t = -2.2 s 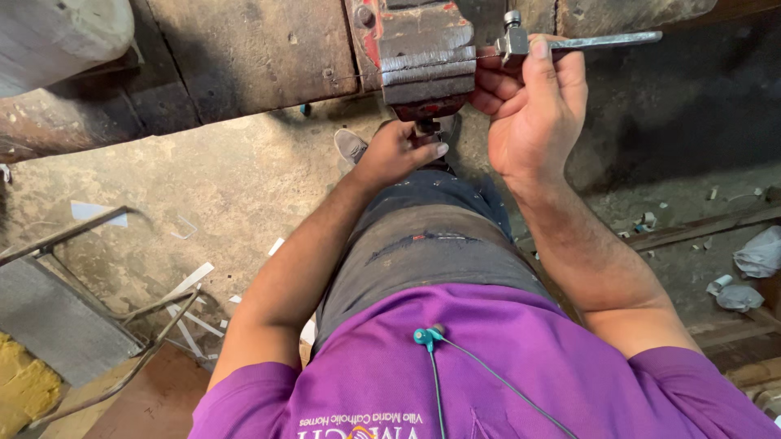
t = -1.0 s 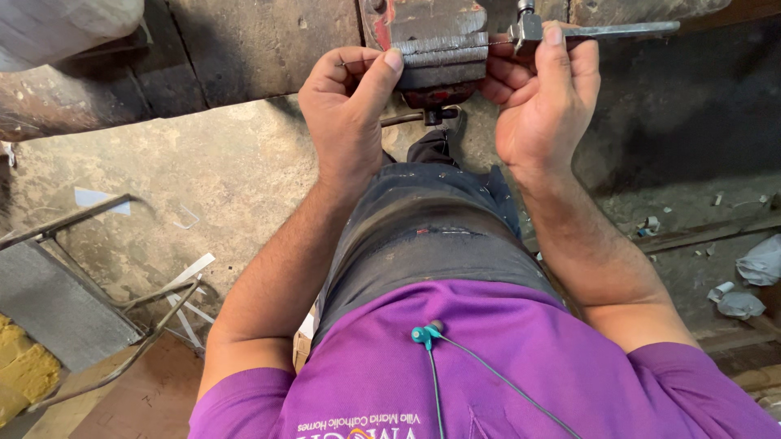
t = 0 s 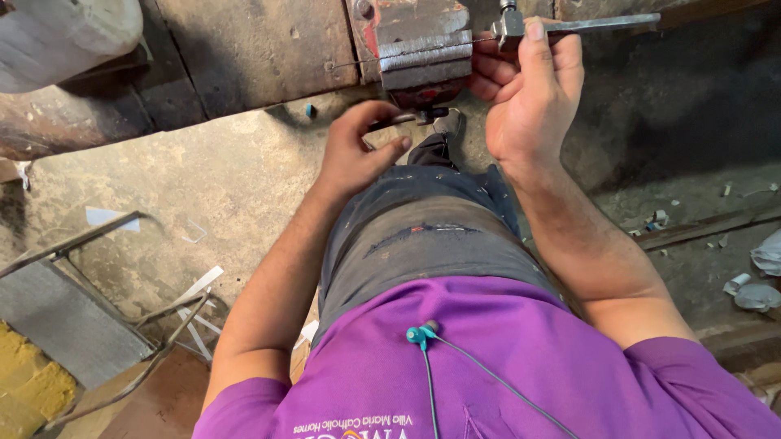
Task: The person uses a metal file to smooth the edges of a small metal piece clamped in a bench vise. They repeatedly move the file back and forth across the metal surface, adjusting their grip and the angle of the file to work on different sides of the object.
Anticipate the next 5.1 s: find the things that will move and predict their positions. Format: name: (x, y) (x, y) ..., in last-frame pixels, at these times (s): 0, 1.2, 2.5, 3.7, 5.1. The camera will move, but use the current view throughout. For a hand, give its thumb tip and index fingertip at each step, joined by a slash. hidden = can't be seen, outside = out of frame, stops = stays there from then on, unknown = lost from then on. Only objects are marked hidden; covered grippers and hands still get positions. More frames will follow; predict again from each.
metal hand vise holding a thin wire: (571, 26) (586, 39) (579, 66) (572, 15) (572, 15)
bench vise handle: (395, 119) (413, 127) (395, 136) (399, 115) (399, 115)
left hand: (407, 141)/(396, 113) (413, 163)/(393, 146) (387, 139)/(368, 150) (313, 182)/(286, 166) (304, 50)/(281, 22)
right hand: (542, 26)/(528, 24) (549, 41)/(540, 36) (529, 71)/(523, 65) outside outside

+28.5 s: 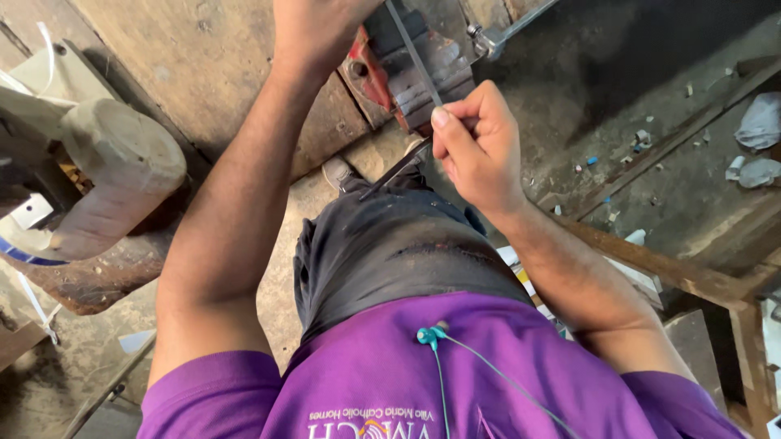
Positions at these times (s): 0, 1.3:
metal file: (414, 55) (420, 69)
left hand: outside (389, 13)/(376, 26)
right hand: (443, 116)/(453, 120) (452, 137)/(462, 141)

